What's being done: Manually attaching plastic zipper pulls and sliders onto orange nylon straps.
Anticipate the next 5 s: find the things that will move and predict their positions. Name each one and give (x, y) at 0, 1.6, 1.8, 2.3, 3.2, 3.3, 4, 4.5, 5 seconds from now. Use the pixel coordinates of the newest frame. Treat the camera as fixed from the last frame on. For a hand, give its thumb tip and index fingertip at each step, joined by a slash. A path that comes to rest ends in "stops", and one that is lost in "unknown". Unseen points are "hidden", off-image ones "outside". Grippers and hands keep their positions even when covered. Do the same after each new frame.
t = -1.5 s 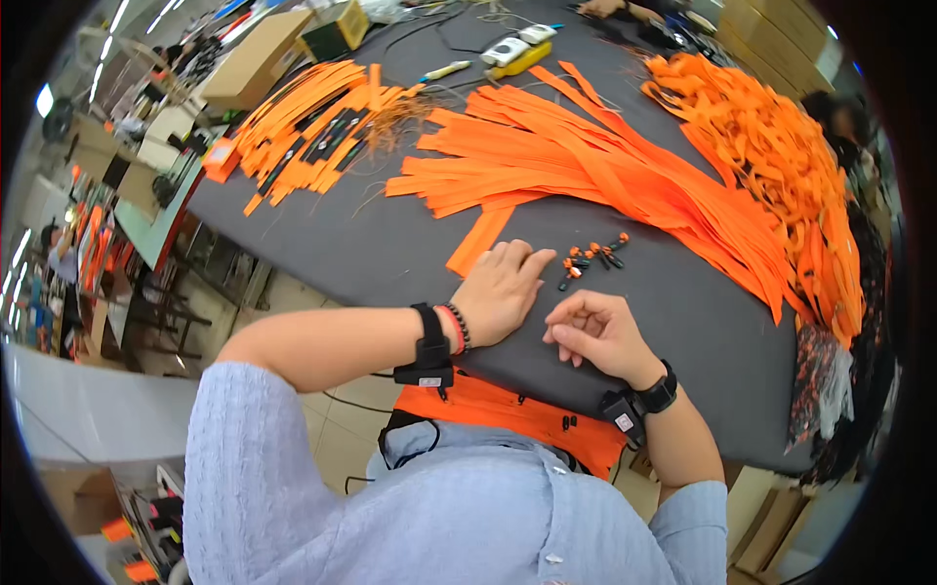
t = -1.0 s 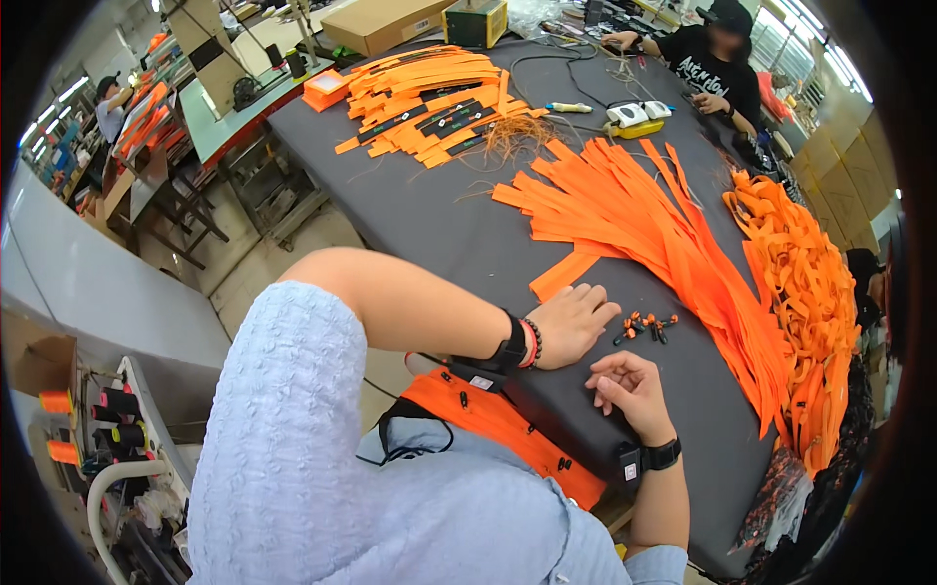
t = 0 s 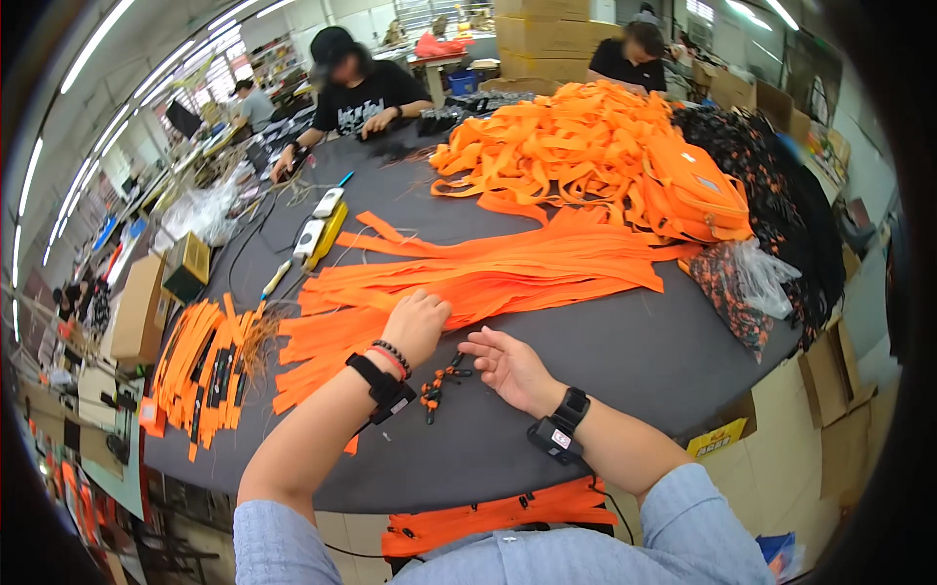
orange nylon zipper strap: hidden (435, 452) (438, 456) (427, 454) (428, 450) (429, 449) (417, 442) (424, 453) (428, 450)
orange zipper slider with black pull: hidden hidden hidden hidden hidden hidden (464, 367) (481, 335) (485, 349)
left hand: (438, 328)/(443, 312) (443, 374)/(445, 381) (443, 374)/(444, 384) (444, 378)/(449, 380) (453, 380)/(456, 382) (453, 379)/(457, 382) (420, 356)/(431, 361) (445, 372)/(451, 372) (449, 379)/(456, 379)
right hand: (487, 329)/(474, 337) (455, 379)/(453, 380) (456, 385)/(457, 383) (517, 326)/(524, 334) (572, 283)/(581, 277) (568, 288)/(577, 280) (476, 364)/(466, 352) (493, 329)/(474, 333) (486, 347)/(482, 352)

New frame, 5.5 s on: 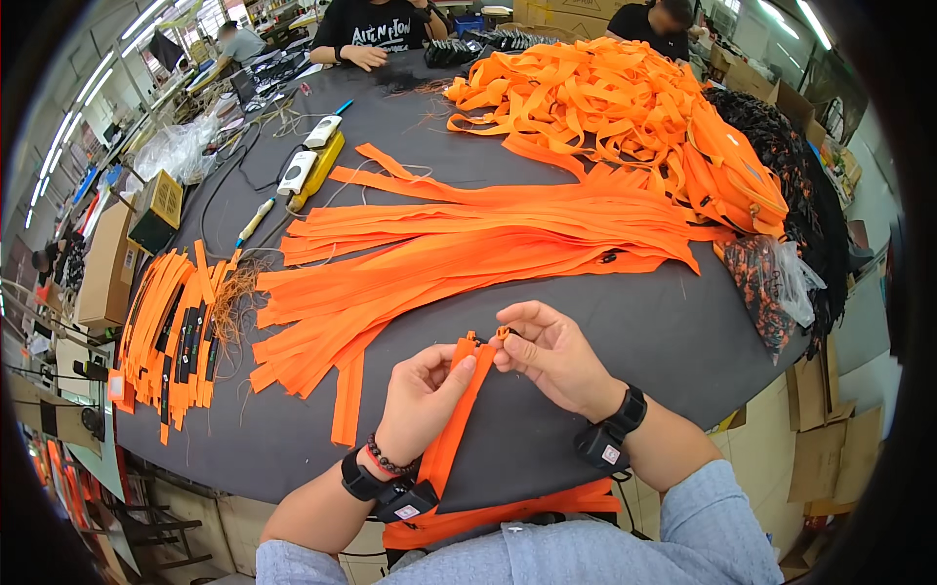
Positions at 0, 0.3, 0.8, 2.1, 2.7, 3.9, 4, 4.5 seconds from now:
orange nylon zipper strap: (442, 446) (446, 447) (439, 462) (476, 454) (478, 461) stops
orange zipper slider with black pull: (505, 333) (491, 349) hidden (447, 361) (485, 381) (488, 392) (488, 386) (494, 397)
left hand: (472, 364)/(478, 357) (473, 366)/(477, 352) (475, 368)/(474, 354) (435, 353)/(455, 352) (470, 371)/(485, 362) (476, 379)/(486, 371) (473, 374)/(485, 364) (492, 387)/(492, 382)
right hand: (514, 339)/(501, 326) (502, 357)/(491, 337) (499, 362)/(486, 354) (533, 326)/(522, 334) (500, 375)/(498, 368) (493, 381)/(489, 371) (499, 371)/(493, 354) (499, 365)/(498, 366)

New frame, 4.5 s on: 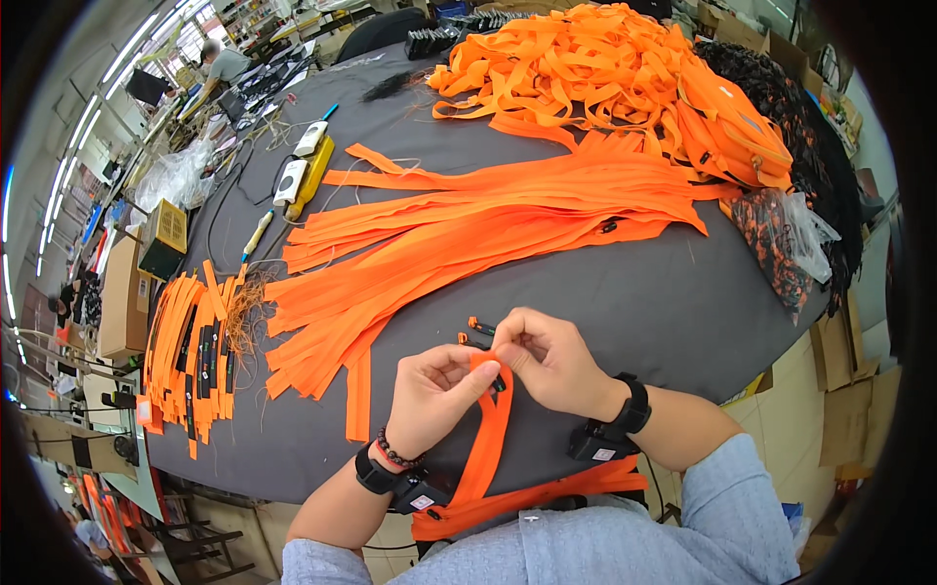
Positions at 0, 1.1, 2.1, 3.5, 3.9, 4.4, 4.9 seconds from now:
orange nylon zipper strap: (485, 450) (439, 405) (429, 425) (472, 454) (466, 447) (448, 445) (453, 449)
orange zipper slider with black pull: (498, 383) (325, 359) (334, 448) hidden hidden hidden hidden
left hand: (495, 373)/(495, 368) (269, 345)/(291, 323) (212, 443)/(244, 425) (467, 371)/(464, 371) (467, 360)/(487, 361) (449, 347)/(455, 337) (460, 356)/(462, 339)
right hand: (498, 350)/(499, 351) (523, 419)/(493, 433) (600, 363)/(586, 369) (486, 378)/(491, 372) (502, 353)/(503, 348) (489, 330)/(487, 318) (495, 338)/(469, 326)

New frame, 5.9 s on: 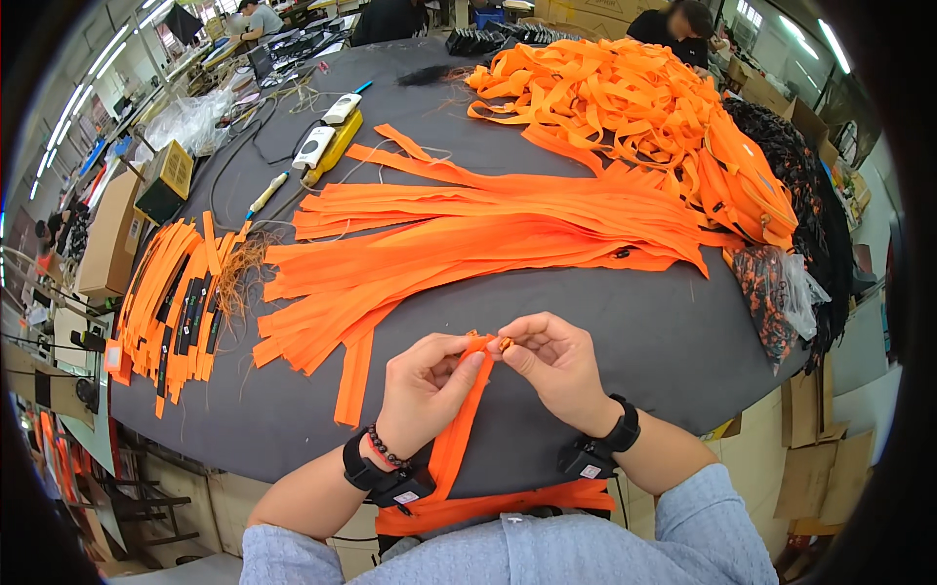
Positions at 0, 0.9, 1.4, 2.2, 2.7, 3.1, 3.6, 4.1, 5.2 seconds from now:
orange nylon zipper strap: (449, 446) (450, 451) (456, 444) (484, 452) (481, 456) (474, 455) stops
orange zipper slider with black pull: (504, 345) (490, 357) (478, 366) (441, 373) (462, 380) (473, 385) (481, 384) stops
left hand: (475, 360)/(477, 341) (480, 368)/(483, 355) (458, 359)/(473, 347) (441, 369)/(455, 353) (458, 369)/(475, 364) (470, 372)/(483, 365) stops
right hand: (508, 352)/(504, 333) (499, 368)/(494, 349) (514, 352)/(504, 350) (534, 337)/(524, 346) (503, 385)/(500, 381) (506, 383)/(502, 364) (500, 379)/(495, 355) stops

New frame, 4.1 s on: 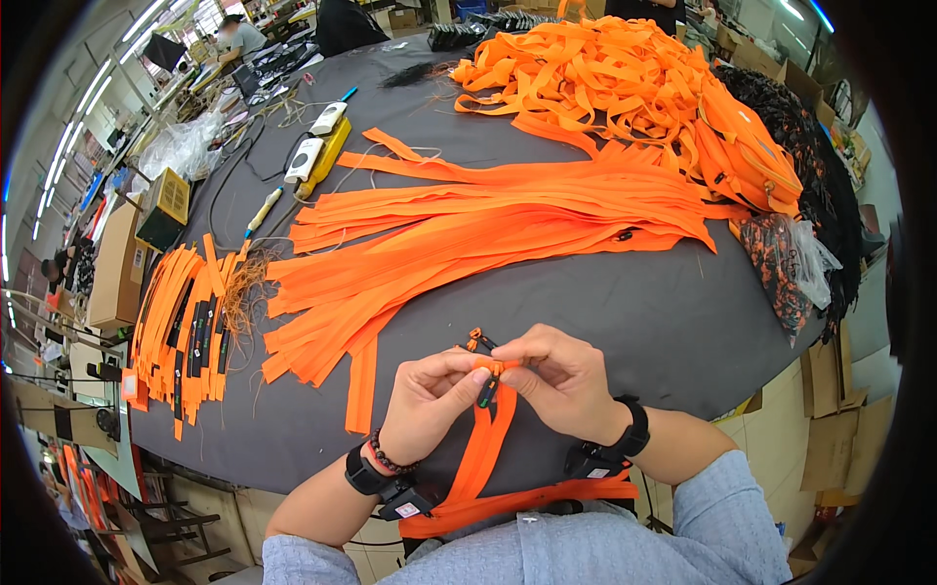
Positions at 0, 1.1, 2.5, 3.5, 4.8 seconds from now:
orange nylon zipper strap: (477, 461) (477, 458) (494, 449) (481, 450) (476, 442)
orange zipper slider with black pull: (489, 386) (488, 387) (508, 412) (499, 354) hidden
left hand: (480, 378)/(494, 365) (477, 373)/(490, 363) (509, 390)/(511, 382) (478, 359)/(494, 367) (478, 371)/(481, 362)
right hand: (506, 377)/(497, 354) (502, 376)/(494, 350) (533, 317)/(524, 323) (505, 344)/(503, 341) (496, 376)/(498, 359)

